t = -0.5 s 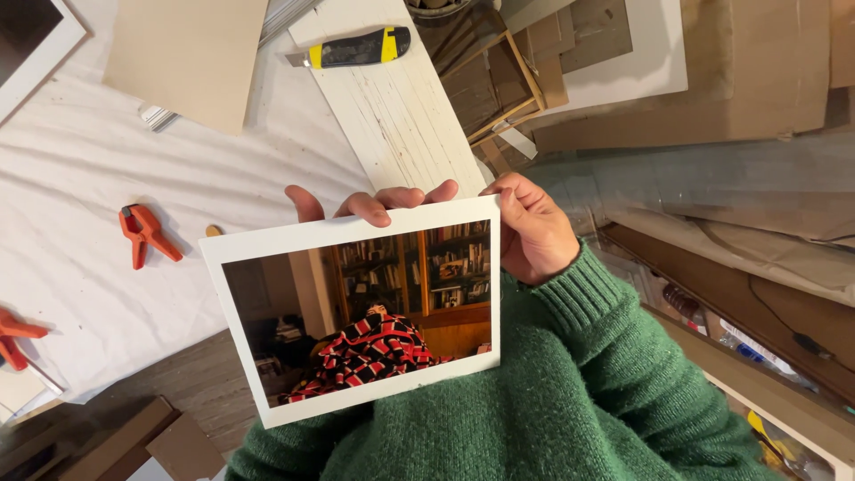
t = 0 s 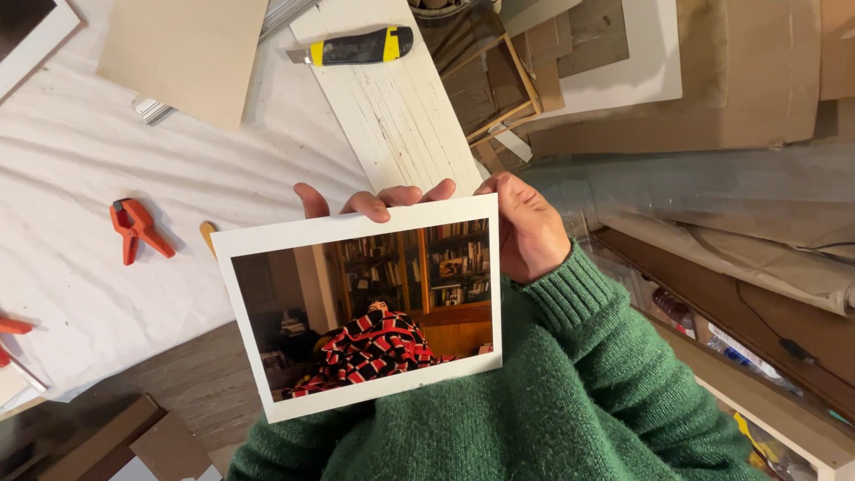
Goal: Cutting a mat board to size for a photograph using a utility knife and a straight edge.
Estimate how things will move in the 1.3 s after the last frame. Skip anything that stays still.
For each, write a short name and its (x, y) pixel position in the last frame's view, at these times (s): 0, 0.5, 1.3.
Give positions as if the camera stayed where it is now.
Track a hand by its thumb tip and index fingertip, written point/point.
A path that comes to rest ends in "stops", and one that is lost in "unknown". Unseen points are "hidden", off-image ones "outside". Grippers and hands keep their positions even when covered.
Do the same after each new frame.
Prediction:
left hand: (308, 194)/(380, 233) (306, 194)/(373, 230) (301, 175)/(361, 205)
right hand: (511, 180)/(484, 198) (513, 183)/(484, 200) (511, 192)/(501, 198)

